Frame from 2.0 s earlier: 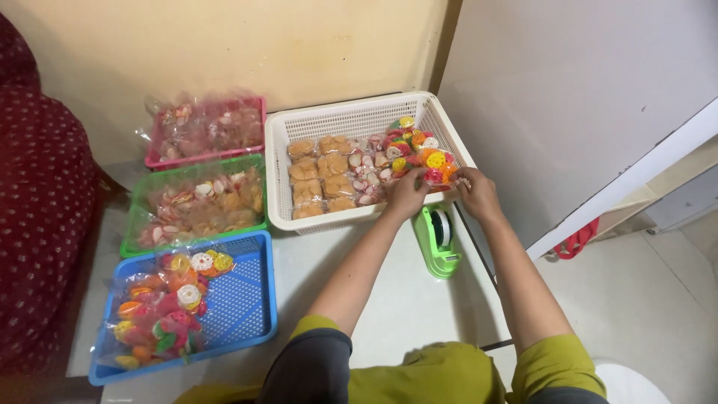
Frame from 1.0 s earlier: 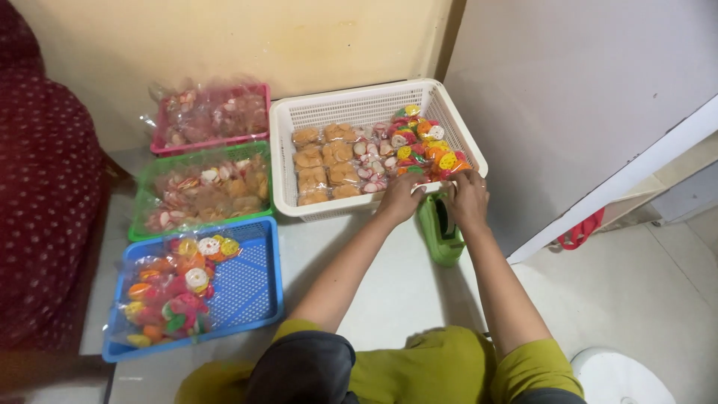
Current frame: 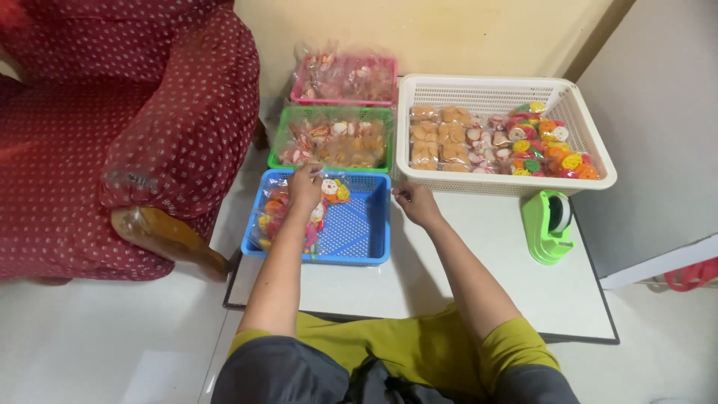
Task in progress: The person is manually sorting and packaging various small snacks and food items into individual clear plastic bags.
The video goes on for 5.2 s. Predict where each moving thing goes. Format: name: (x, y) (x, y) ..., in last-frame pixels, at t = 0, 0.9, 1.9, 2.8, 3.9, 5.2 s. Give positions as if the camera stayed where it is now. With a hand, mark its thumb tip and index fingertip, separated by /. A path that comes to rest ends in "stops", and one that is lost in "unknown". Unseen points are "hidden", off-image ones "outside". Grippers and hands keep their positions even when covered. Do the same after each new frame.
clear bag of white, yellow and multicolored snacks: (335, 190) (351, 195) (458, 220) (465, 236) (464, 247) (470, 245)
left hand: (321, 177)/(321, 169) (344, 190)/(346, 179) (445, 210)/(444, 204) (458, 223)/(458, 223) (449, 245)/(450, 245) (454, 242)/(449, 237)
right hand: (397, 198)/(397, 193) (356, 188)/(360, 184) (481, 207)/(478, 200) (483, 228)/(484, 228) (488, 249)/(481, 249) (489, 233)/(492, 237)

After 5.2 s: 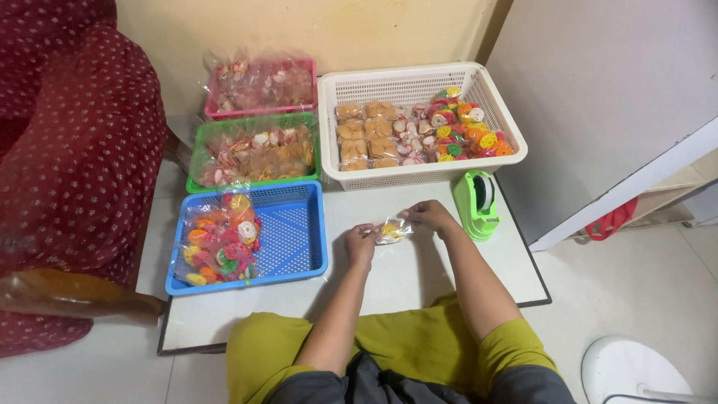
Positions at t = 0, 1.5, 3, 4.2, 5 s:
right hand: (404, 215)/(409, 217) (392, 224)/(389, 213) (394, 216)/(386, 204) (394, 225)/(390, 198) (398, 225)/(396, 214)

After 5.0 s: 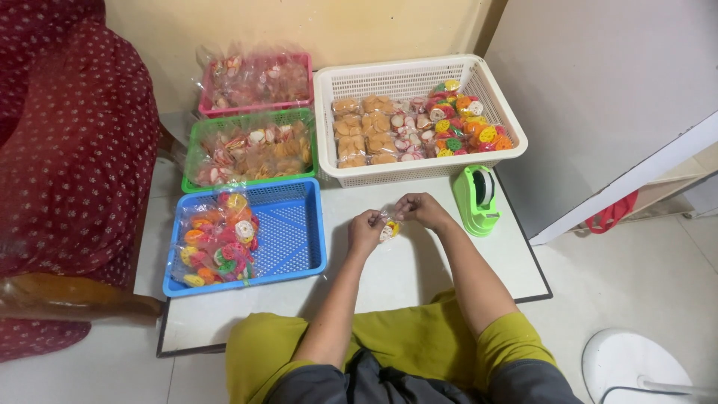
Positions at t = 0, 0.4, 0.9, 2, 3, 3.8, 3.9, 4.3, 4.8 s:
right hand: (397, 220)/(395, 209) (395, 210)/(394, 211) (388, 214)/(389, 210) (391, 212)/(394, 194) (401, 221)/(394, 217) (391, 228)/(392, 224) (392, 228)/(392, 223) stops

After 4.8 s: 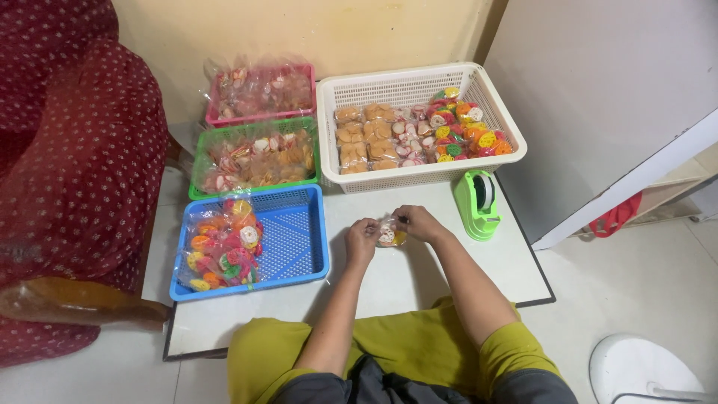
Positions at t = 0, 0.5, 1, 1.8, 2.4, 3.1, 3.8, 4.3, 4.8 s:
left hand: (382, 233)/(378, 227) (386, 231)/(388, 216) (385, 227)/(386, 225) (385, 232)/(383, 224) (379, 229)/(380, 226) (373, 221)/(375, 219) (378, 225)/(373, 211) (380, 229)/(378, 225) (385, 231)/(382, 220)

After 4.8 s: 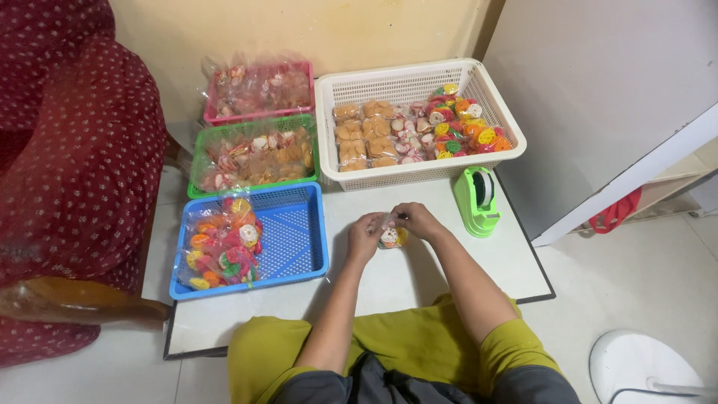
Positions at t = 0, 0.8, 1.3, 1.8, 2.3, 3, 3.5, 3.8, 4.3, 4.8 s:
left hand: (385, 229)/(382, 217) (376, 222)/(378, 220) (377, 223)/(378, 221) (379, 238)/(380, 236) (377, 231)/(379, 229) (381, 229)/(379, 218) stops

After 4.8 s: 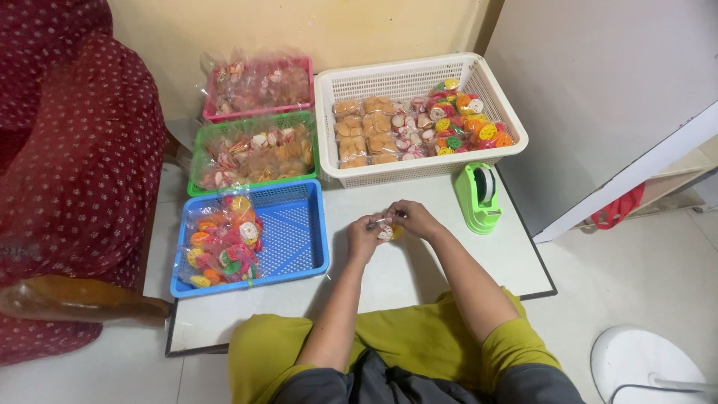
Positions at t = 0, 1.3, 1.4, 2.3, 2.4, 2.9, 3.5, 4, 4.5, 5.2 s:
clear bag of white, yellow and multicolored snacks: (388, 230) (370, 215) (369, 212) (388, 211) (390, 209) (395, 214) (415, 225) stops
left hand: (384, 225)/(381, 219) (374, 214)/(363, 221) (371, 212)/(361, 220) (382, 212)/(373, 203) (387, 215)/(380, 207) (395, 224)/(394, 210) (411, 234)/(412, 216) stops
right hand: (387, 222)/(389, 220) (383, 219)/(385, 222) (382, 217)/(387, 222) (386, 220)/(383, 195) (387, 218)/(387, 193) (391, 218)/(393, 198) (408, 227)/(414, 209) (503, 191)/(504, 195) (491, 202)/(489, 206) (492, 211)/(493, 216)

